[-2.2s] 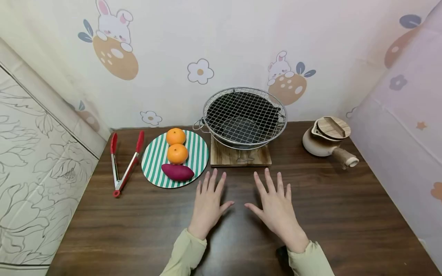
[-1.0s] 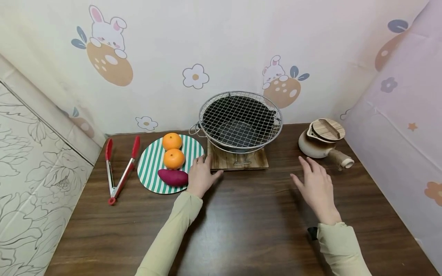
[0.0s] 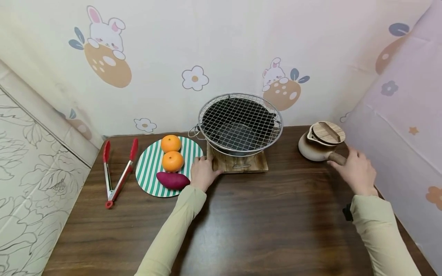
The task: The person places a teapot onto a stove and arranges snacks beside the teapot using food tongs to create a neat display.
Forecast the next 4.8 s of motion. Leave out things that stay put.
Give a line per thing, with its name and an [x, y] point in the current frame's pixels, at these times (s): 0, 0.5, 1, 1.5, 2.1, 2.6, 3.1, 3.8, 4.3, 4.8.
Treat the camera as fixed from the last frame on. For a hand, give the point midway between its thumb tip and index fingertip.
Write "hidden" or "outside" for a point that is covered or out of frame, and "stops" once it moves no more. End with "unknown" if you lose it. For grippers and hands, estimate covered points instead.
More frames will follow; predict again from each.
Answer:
ceramic teapot with wooden lid: [320, 143] [320, 142] [320, 142] [317, 133] [312, 108] [298, 90] [276, 87] [256, 93] [252, 94] [250, 94]
right hand: [348, 153] [339, 157] [342, 158] [339, 147] [343, 116] [330, 97] [305, 92] [285, 93] [281, 94] [278, 93]

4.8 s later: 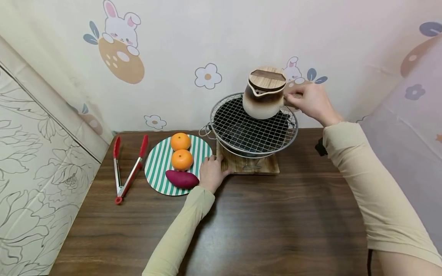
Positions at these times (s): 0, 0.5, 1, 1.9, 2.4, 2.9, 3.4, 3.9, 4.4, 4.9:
left hand: [235, 164] [235, 164] [235, 164] [235, 163] [235, 164] [235, 164] [235, 164] [233, 163] [207, 153] [156, 157]
right hand: [295, 94] [293, 93] [305, 79] [315, 127] [296, 150] [283, 158] [277, 162] stops

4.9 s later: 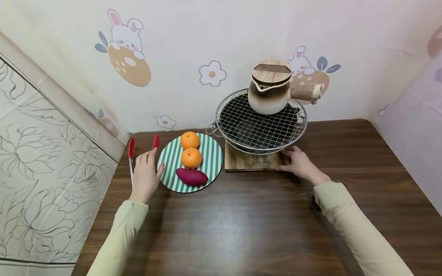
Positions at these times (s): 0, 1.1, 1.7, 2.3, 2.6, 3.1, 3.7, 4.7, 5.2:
red-tipped metal tongs: [143, 156] [138, 169] [138, 166] [132, 170] [133, 176] [145, 186] [155, 196] [159, 192] [160, 191]
left hand: [165, 156] [139, 168] [144, 168] [139, 172] [141, 175] [158, 185] [170, 194] [171, 191] [172, 189]

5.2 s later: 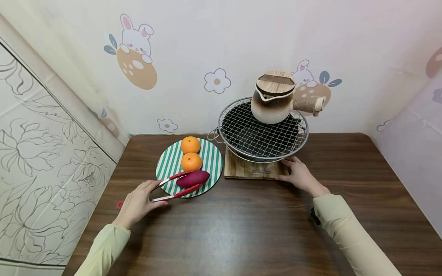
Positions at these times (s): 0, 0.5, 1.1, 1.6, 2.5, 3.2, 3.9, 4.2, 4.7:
red-tipped metal tongs: [162, 192] [160, 172] [175, 141] [188, 132] [205, 124] [209, 123] [209, 125] [201, 125] [178, 129]
purple sweet potato: [193, 179] [192, 150] [206, 118] [218, 112] [230, 110] [233, 108] stops
left hand: [171, 192] [172, 171] [186, 140] [200, 130] [216, 126] [219, 125] [219, 126] [212, 122] [188, 126]

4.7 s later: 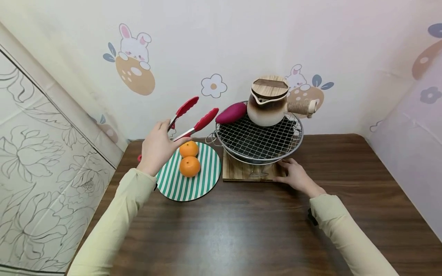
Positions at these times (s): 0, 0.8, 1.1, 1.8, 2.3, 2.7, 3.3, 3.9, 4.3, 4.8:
red-tipped metal tongs: [176, 133] [159, 165] [159, 175] [163, 187] [164, 187] [164, 189] [163, 178] [174, 162] [184, 155] [195, 151]
orange mandarin: [190, 166] [190, 166] [190, 166] [190, 166] [190, 167] [190, 166] [190, 151] [204, 132] [218, 128] [229, 128]
left hand: [186, 130] [167, 164] [167, 174] [172, 187] [173, 187] [173, 188] [172, 176] [185, 160] [197, 154] [206, 151]

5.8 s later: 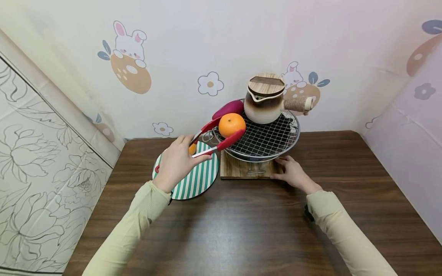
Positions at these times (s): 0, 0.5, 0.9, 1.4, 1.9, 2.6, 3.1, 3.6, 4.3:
red-tipped metal tongs: [198, 147] [198, 147] [189, 147] [172, 149] [166, 155] [168, 163] [170, 165] stops
left hand: [209, 148] [210, 147] [200, 143] [181, 148] [174, 154] [175, 162] [177, 164] stops

